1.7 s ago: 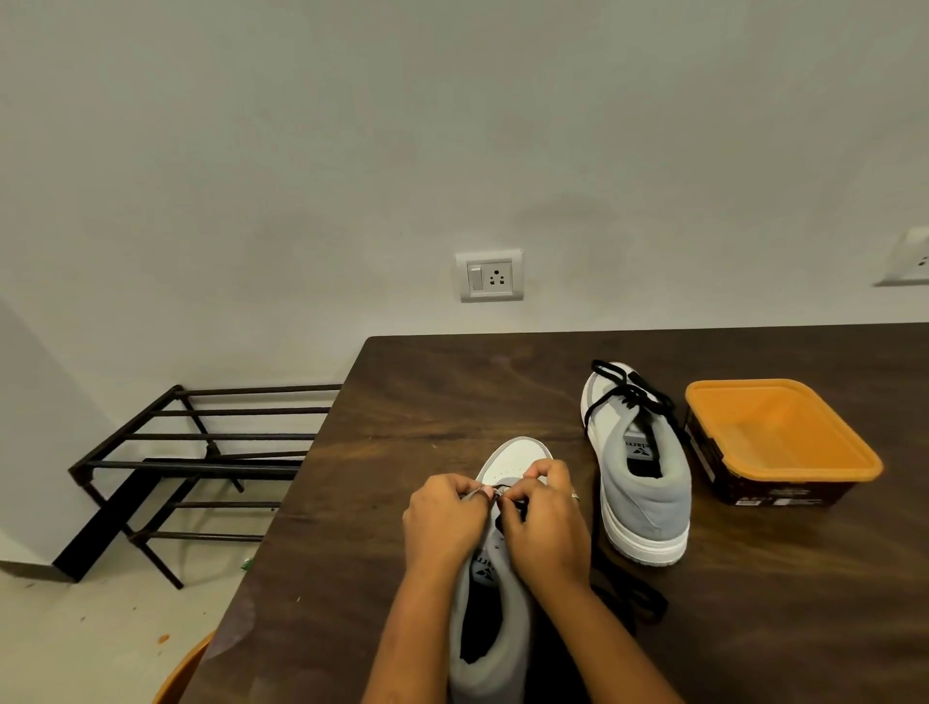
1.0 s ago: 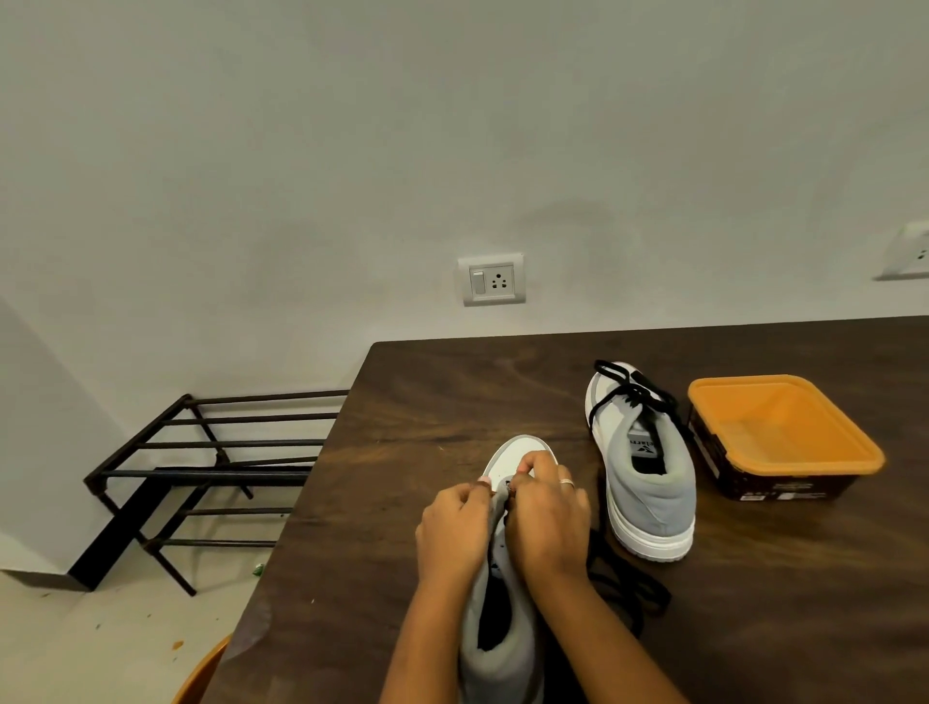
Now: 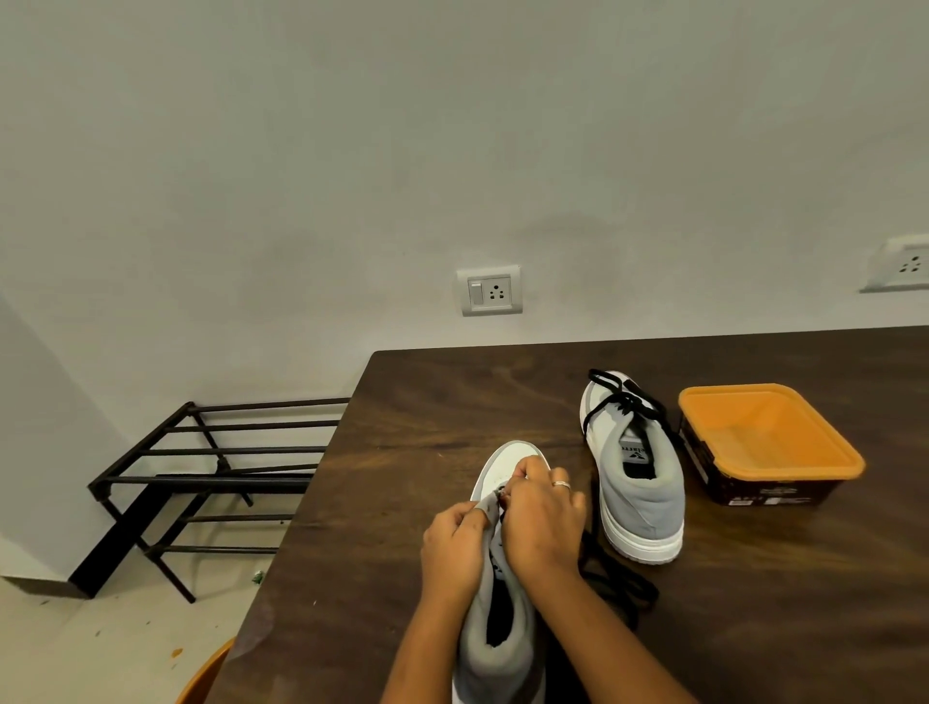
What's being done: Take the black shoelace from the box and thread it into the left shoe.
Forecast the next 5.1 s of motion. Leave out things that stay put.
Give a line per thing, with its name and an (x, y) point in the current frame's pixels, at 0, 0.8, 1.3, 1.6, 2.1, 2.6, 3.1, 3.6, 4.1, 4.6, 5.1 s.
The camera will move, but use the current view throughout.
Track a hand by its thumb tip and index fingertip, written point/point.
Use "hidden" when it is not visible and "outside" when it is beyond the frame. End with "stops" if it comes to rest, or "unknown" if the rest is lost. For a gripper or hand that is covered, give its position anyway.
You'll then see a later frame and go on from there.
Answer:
black shoelace: (615, 581) (620, 580) (619, 581) (621, 581) (623, 581) (624, 579) (478, 481) (516, 502) (429, 452) (509, 501) (427, 484)
left hand: (488, 508)/(494, 540) (463, 521)/(473, 522) (469, 526)/(492, 524) (470, 498)/(504, 511) (492, 498)/(495, 501) (462, 482)/(469, 481) (396, 435)/(407, 436) (497, 484)/(484, 498) (337, 392)/(349, 393) (484, 489)/(476, 490) (365, 473)/(375, 470)
right hand: (515, 484)/(508, 474) (517, 493)/(509, 493) (507, 496)/(506, 490) (504, 490)/(498, 492) (505, 494)/(497, 491) (508, 493)/(500, 493) (502, 492)/(502, 498) (500, 493)/(508, 498) (499, 494)/(508, 500) (496, 496)/(508, 497) (499, 502)/(505, 494)

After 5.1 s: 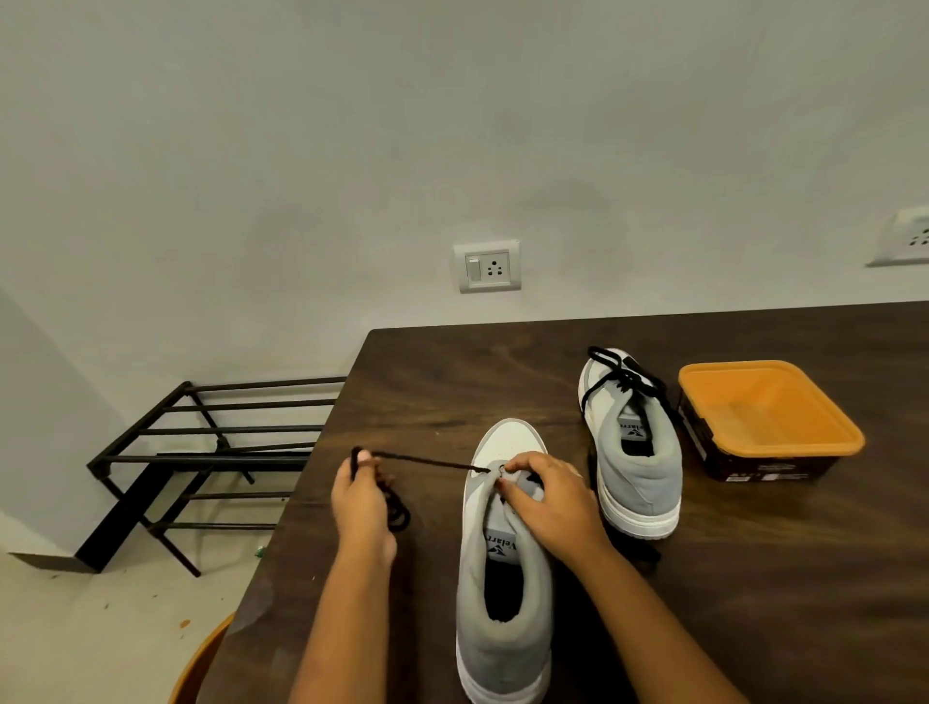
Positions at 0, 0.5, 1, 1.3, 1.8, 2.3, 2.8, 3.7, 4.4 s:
black shoelace: (424, 462) (421, 504) (505, 478) (558, 482) (563, 567) (545, 554) (530, 543) (519, 526) (438, 532)
grey and white sneaker: (504, 560) (503, 560) (515, 566) (520, 573) (545, 591) (545, 591) (545, 591) (543, 570) (520, 566)
left hand: (360, 451)/(372, 448) (334, 476)/(344, 475) (483, 482)/(481, 477) (548, 528)/(522, 484) (565, 467)/(583, 444) (503, 523)/(491, 498) (668, 650)/(666, 599) (493, 482)/(507, 472) (533, 491)/(512, 473)
right hand: (496, 479)/(501, 471) (528, 484)/(528, 482) (556, 467)/(577, 509) (620, 466)/(592, 482) (568, 590)/(569, 636) (700, 508)/(678, 525) (791, 499)/(770, 481) (517, 479)/(543, 508) (532, 478)/(532, 477)

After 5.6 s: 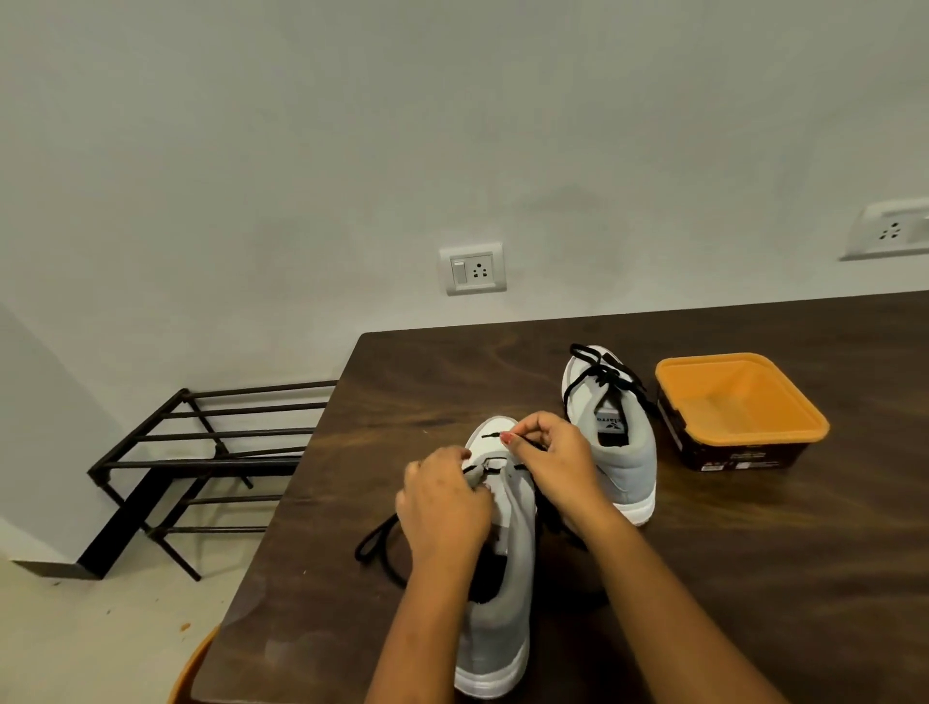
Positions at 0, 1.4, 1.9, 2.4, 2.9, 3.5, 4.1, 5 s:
black shoelace: (389, 537) (385, 539) (480, 464) (533, 479) (494, 467) (485, 467) (484, 467) (392, 496)
left hand: (476, 475)/(469, 448) (457, 469)/(456, 461) (459, 466)/(456, 467) (488, 481)/(489, 477) (468, 472)/(465, 465) (462, 472)/(467, 469) (476, 474)/(481, 471) (176, 489)/(199, 466)
right hand: (503, 436)/(507, 439) (500, 460)/(497, 453) (486, 466)/(494, 455) (529, 478)/(544, 470) (496, 464)/(509, 449) (481, 468)/(502, 458) (479, 472)/(471, 460) (477, 470)/(475, 457)

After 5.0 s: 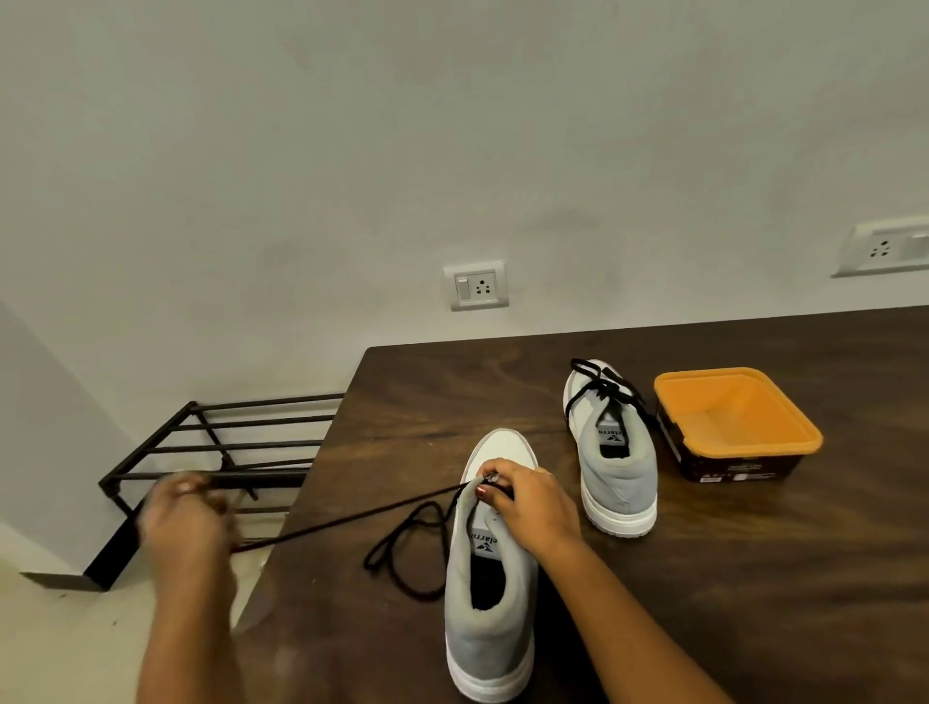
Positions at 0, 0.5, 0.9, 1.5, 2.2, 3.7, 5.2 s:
black shoelace: (399, 508) (461, 491) (458, 489) (428, 526) (430, 528) (427, 518) (393, 517)
grey and white sneaker: (491, 560) (490, 561) (492, 560) (490, 562) (493, 563) (493, 557) (483, 582)
left hand: (193, 501)/(216, 479) (445, 498)/(439, 479) (446, 476)/(462, 480) (403, 537)/(393, 537) (411, 484)/(415, 488) (432, 475)/(430, 498) (313, 502)/(327, 508)
right hand: (481, 483)/(478, 470) (475, 491)/(469, 478) (476, 495)/(472, 476) (476, 499)/(474, 467) (489, 500)/(469, 477) (506, 495)/(479, 469) (489, 434)/(494, 463)

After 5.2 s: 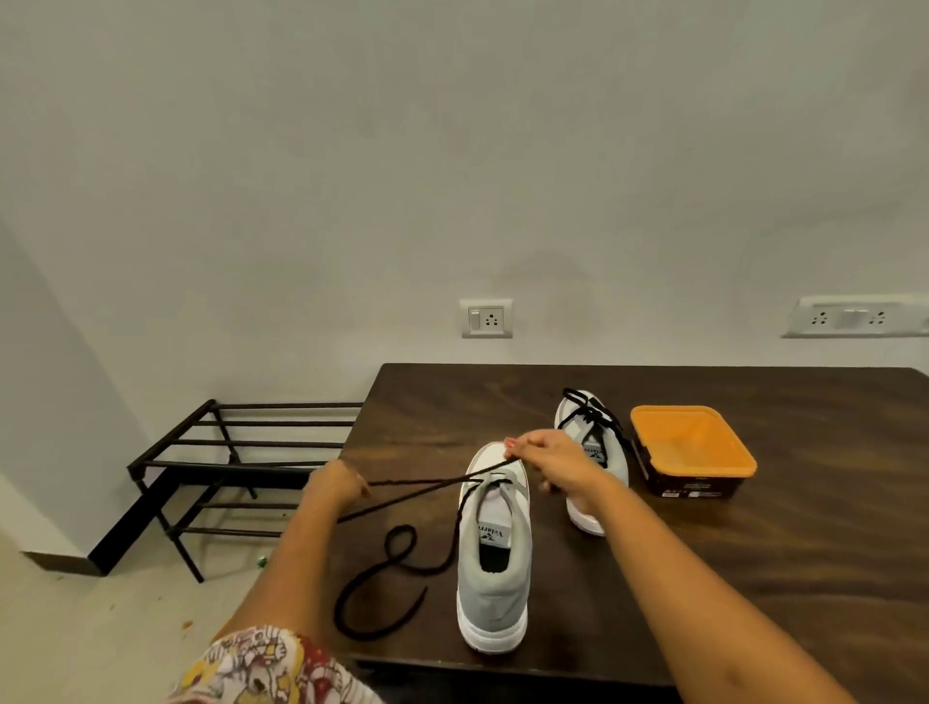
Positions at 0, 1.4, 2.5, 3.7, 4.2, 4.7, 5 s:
black shoelace: (421, 501) (450, 537) (410, 534) stops
left hand: (351, 487)/(359, 494) (495, 436)/(497, 468) (509, 489)/(506, 481) (506, 483)/(504, 480) (509, 481)/(509, 475) stops
right hand: (504, 439)/(507, 461) (497, 453)/(491, 446) (532, 505)/(513, 496) (529, 505)/(514, 493) (525, 503)/(512, 493) (516, 491)/(509, 490) (524, 480)/(516, 483)

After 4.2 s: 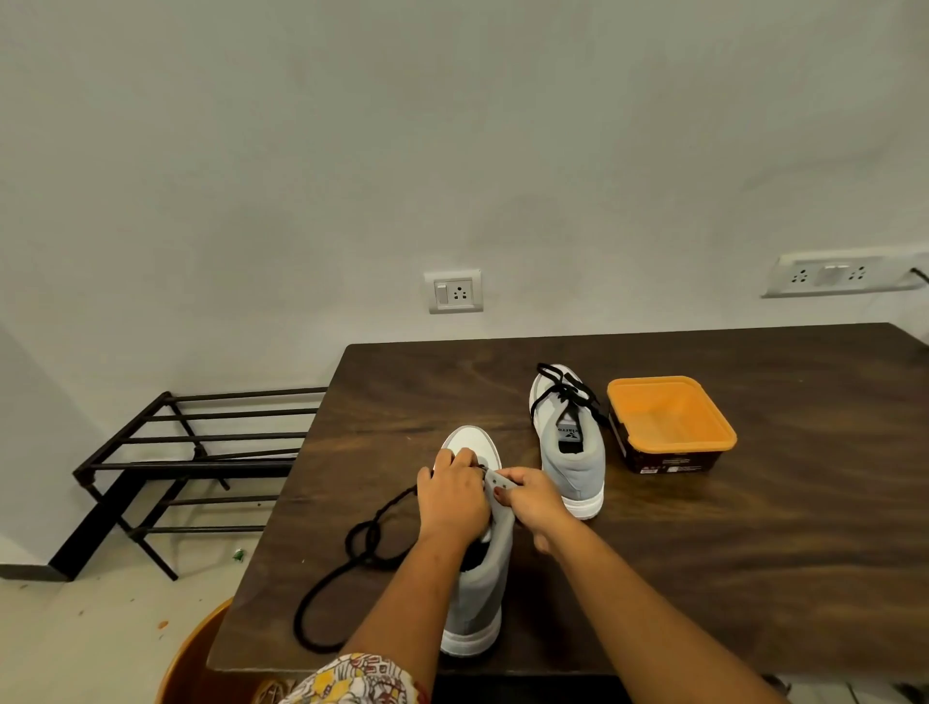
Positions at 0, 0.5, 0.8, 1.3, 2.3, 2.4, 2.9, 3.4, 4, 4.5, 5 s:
black shoelace: (369, 540) (369, 538) (368, 537) (377, 535) (493, 479) (494, 488) (502, 468) (499, 482) (489, 499) (496, 498) (459, 472)
grey and white sneaker: (479, 543) (477, 540) (475, 538) (475, 538) (475, 541) (476, 541) (476, 542) (466, 551) (459, 539) (465, 550) (460, 543)
left hand: (478, 473)/(479, 464) (475, 473)/(479, 464) (477, 468)/(483, 462) (471, 468)/(476, 462) (468, 469)/(466, 462) (469, 469)/(465, 461) (463, 468)/(466, 463) (454, 467)/(457, 468) (564, 558)/(555, 596) (465, 476)/(464, 461) (432, 484)/(439, 486)
right hand: (496, 493)/(481, 485) (485, 483)/(478, 482) (494, 470)/(485, 474) (577, 405)/(572, 400) (533, 479)/(546, 500) (523, 510)/(531, 542) (551, 433)/(569, 462) (536, 394)/(502, 384) (528, 342)/(520, 346) (511, 423)/(508, 422) (465, 477)/(458, 470)

